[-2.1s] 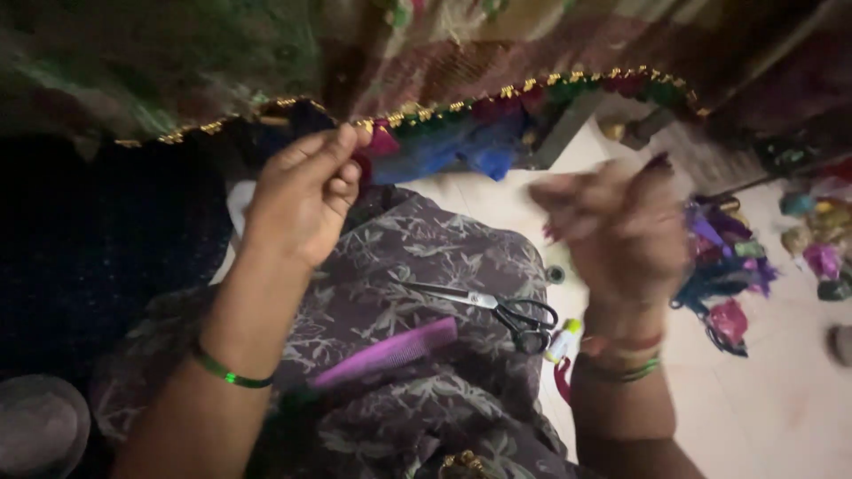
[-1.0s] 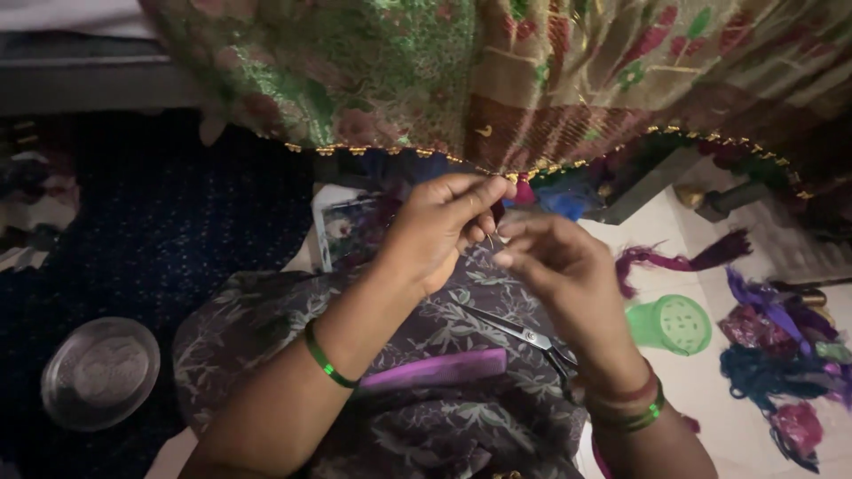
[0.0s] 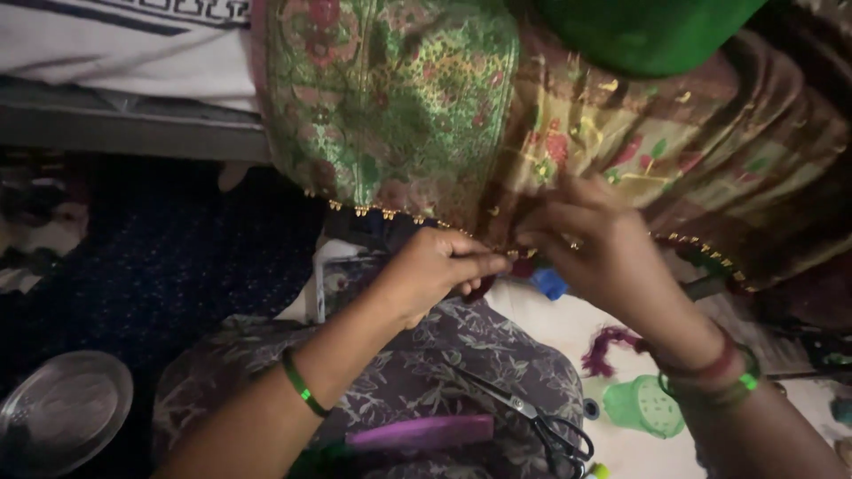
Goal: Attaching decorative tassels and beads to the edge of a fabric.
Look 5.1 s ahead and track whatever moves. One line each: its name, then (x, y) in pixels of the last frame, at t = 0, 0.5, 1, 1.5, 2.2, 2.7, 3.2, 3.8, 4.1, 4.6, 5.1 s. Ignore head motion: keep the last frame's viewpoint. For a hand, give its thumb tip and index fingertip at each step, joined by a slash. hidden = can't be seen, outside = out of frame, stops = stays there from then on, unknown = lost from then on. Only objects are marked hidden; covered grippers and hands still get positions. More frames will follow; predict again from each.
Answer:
green and brown brocade saree with beaded edge: (519, 126) (533, 105) (520, 110) (528, 112) (529, 106) (535, 111) (545, 111) (515, 118) (512, 114) (504, 119) (502, 118)
maroon thread tassel: (479, 286) (470, 284) (461, 281) (455, 282) (461, 281) (465, 280) (472, 266) (482, 249) (483, 257) (477, 260) (477, 262)
left hand: (498, 266)/(498, 268) (466, 244)/(468, 231) (471, 251)/(471, 245) (478, 248)/(483, 244) (458, 249)/(458, 239) (479, 250)/(482, 240) (478, 245)/(473, 239) (482, 254)/(473, 247) (464, 220)/(464, 239) (473, 240)/(468, 235) (477, 239)/(481, 260)
right hand: (537, 246)/(529, 232) (470, 222)/(464, 212) (488, 245)/(485, 215) (500, 256)/(503, 237) (468, 222)/(467, 211) (515, 250)/(512, 236) (482, 222)/(481, 213) (498, 242)/(492, 241) stops

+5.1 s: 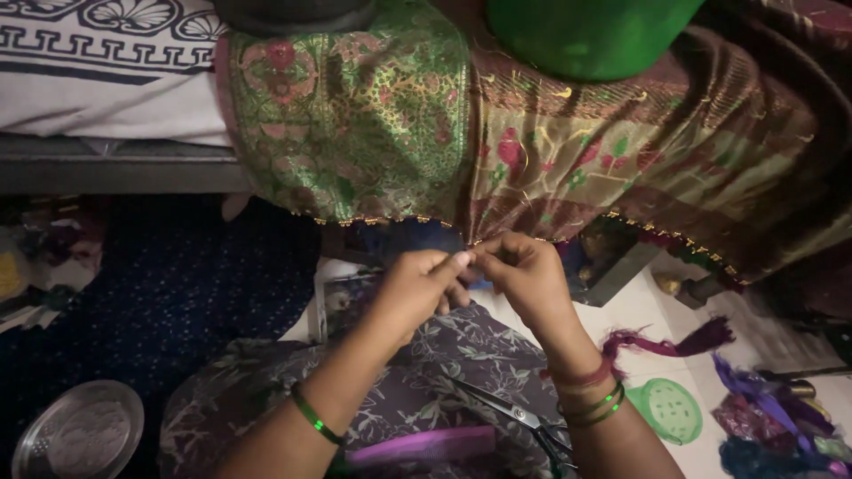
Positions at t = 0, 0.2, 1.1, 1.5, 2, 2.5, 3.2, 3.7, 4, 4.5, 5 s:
maroon thread tassel: (465, 279) (460, 270) (467, 263) (478, 266) hidden hidden (468, 271) (465, 279) (455, 282) (457, 287) (460, 291)
left hand: (462, 257)/(469, 277) (446, 250)/(451, 275) (466, 269)/(462, 267) (468, 278)/(471, 269) (461, 268)/(460, 269) (469, 272)/(467, 272) (476, 294)/(467, 281) (442, 272)/(455, 257) (450, 251)/(443, 251) (481, 259)/(477, 254) (464, 264)/(465, 263)
right hand: (477, 258)/(474, 257) (475, 258)/(475, 258) (479, 258)/(481, 258) (498, 284)/(493, 274) (476, 271)/(475, 247) (482, 280)/(482, 262) (483, 278)/(482, 276) (491, 275)/(490, 264) (499, 281)/(475, 266) (498, 279)/(492, 270) (479, 264)/(489, 229)

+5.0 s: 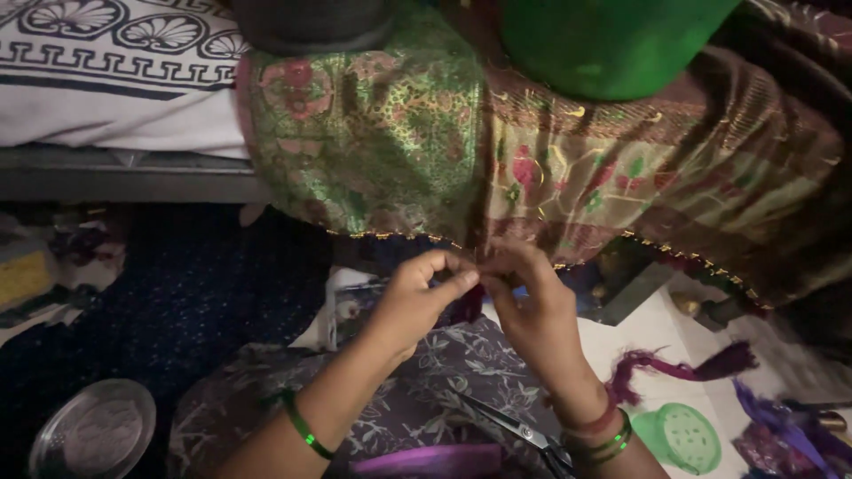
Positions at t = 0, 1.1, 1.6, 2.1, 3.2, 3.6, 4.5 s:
black-handled scissors: (530, 435) (530, 435) (530, 435) (527, 429) (533, 351) (554, 347) (531, 283)
maroon thread tassel: (467, 305) hidden (466, 300) (464, 289) (461, 261) (483, 247) (483, 247)
left hand: (472, 277)/(474, 276) (486, 293)/(479, 285) (460, 275)/(458, 274) (463, 290)/(457, 288) (444, 260)/(436, 270) (450, 238)/(444, 223) (461, 264)/(464, 266)
right hand: (488, 278)/(498, 244) (503, 296)/(503, 286) (509, 286)/(513, 286) (542, 457)/(537, 420) (570, 417)/(571, 414) (576, 420)/(594, 417) (554, 341)/(575, 303)

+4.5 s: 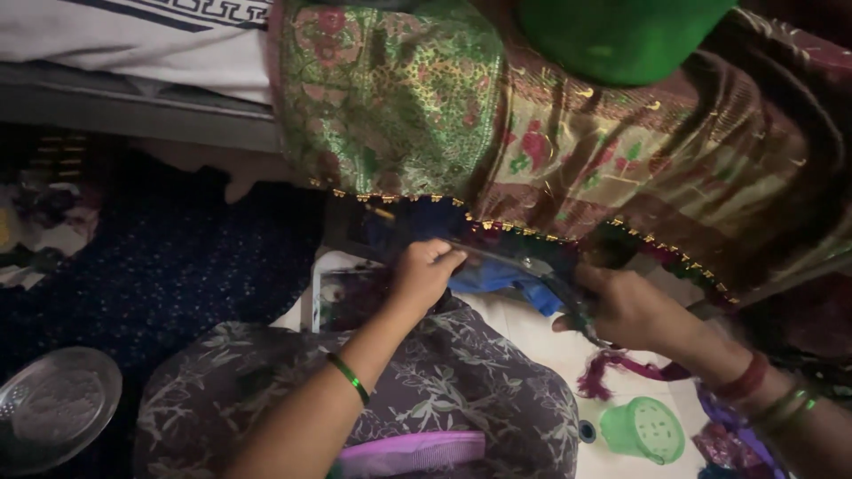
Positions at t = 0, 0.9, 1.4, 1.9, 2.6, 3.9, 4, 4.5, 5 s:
green and brown brocade saree with beaded edge: (506, 122) (524, 181) stops
black-handled scissors: (537, 270) (515, 411) stops
maroon thread tassel: hidden hidden hidden hidden (575, 378) (476, 379) (503, 345) (503, 345) (512, 350)
maroon thread tassel: hidden hidden hidden hidden (429, 356) (437, 379) stops
left hand: (464, 254)/(466, 257) (425, 296)/(425, 293) (287, 250)/(262, 258) (455, 372)/(448, 346) (426, 370)/(414, 341) (499, 368)/(495, 361) (497, 368)/(492, 364) (503, 346)/(500, 329) (493, 349)/(484, 335)
right hand: (555, 328)/(575, 293) outside outside outside (604, 410)/(618, 392) (510, 348)/(512, 343) (525, 336)/(525, 331) (528, 322)/(533, 317) (516, 330)/(517, 330)

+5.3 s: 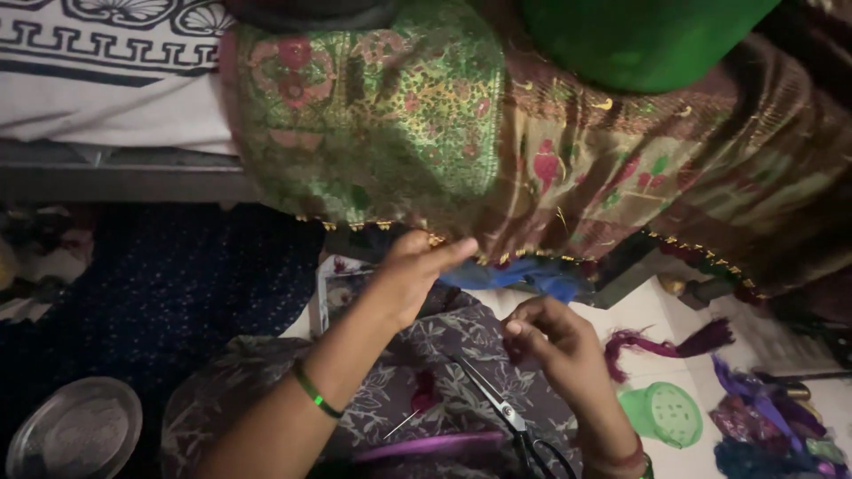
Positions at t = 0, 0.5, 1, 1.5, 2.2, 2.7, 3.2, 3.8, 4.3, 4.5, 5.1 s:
green and brown brocade saree with beaded edge: (506, 140) (517, 148) (504, 149) (497, 148) (493, 151) (491, 150) (493, 148) (493, 142) (498, 146) (502, 153) (507, 153)
maroon thread tassel: (514, 351) (497, 328) (510, 331) (524, 334) (466, 324) (508, 307) (500, 288) (488, 260) (492, 261) (486, 304) (468, 339)
left hand: (465, 244)/(457, 230) (464, 249)/(471, 244) (483, 261)/(482, 243) (478, 264)/(474, 249) (466, 288)/(471, 272) (468, 288)/(467, 272) (469, 278)/(463, 287) (466, 258)/(480, 260) (468, 280)/(475, 284) (462, 286)/(467, 282) (455, 278)/(450, 280)
right hand: (515, 328)/(516, 326) (519, 321)/(519, 316) (468, 345)/(472, 339) (554, 310)/(549, 309) (478, 303)/(477, 299) (498, 301)/(502, 288) (486, 283)/(501, 259) (507, 260)/(514, 256) (538, 260)/(547, 255) (546, 318)/(553, 317) (507, 393)/(501, 392)

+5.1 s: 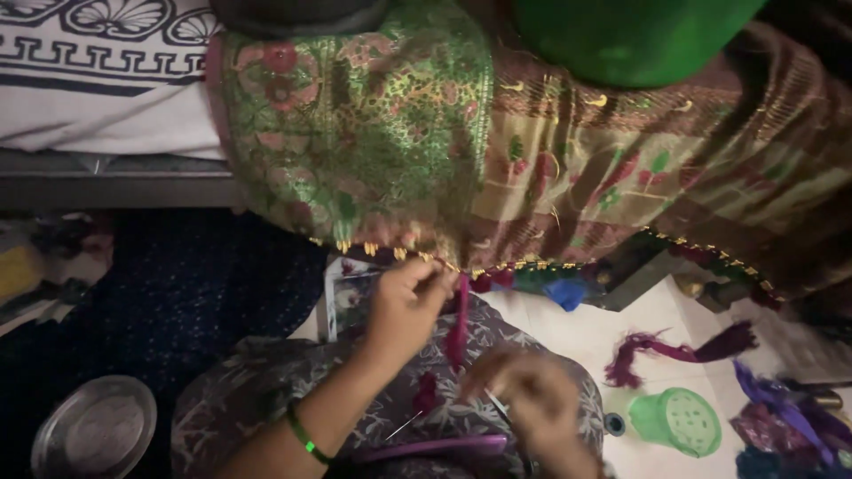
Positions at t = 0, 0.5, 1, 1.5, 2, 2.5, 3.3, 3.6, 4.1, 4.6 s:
green and brown brocade saree with beaded edge: (490, 146) (502, 177) stops
maroon thread tassel: (458, 333) (462, 277) stops
maroon thread tassel: (426, 394) (426, 394) (426, 394) (430, 372) (444, 405) (463, 358) (540, 388) (489, 376) (496, 377) (522, 375)
left hand: (449, 274)/(445, 276) (436, 276)/(439, 272) (393, 303)/(388, 279) (356, 338)/(359, 325) (443, 387)/(436, 386) (440, 364)/(443, 354) (415, 339)/(419, 337) (396, 355)/(402, 354) (412, 251)/(406, 248) (380, 287)/(371, 283)
right hand: (499, 387)/(493, 386) (665, 395)/(668, 387) (710, 406)/(717, 407) (410, 420)/(388, 407) (435, 370)/(435, 363) (464, 347)/(468, 340) (554, 381)/(558, 379) (500, 372)/(503, 366) (504, 378)/(508, 368) (534, 384)/(538, 375)

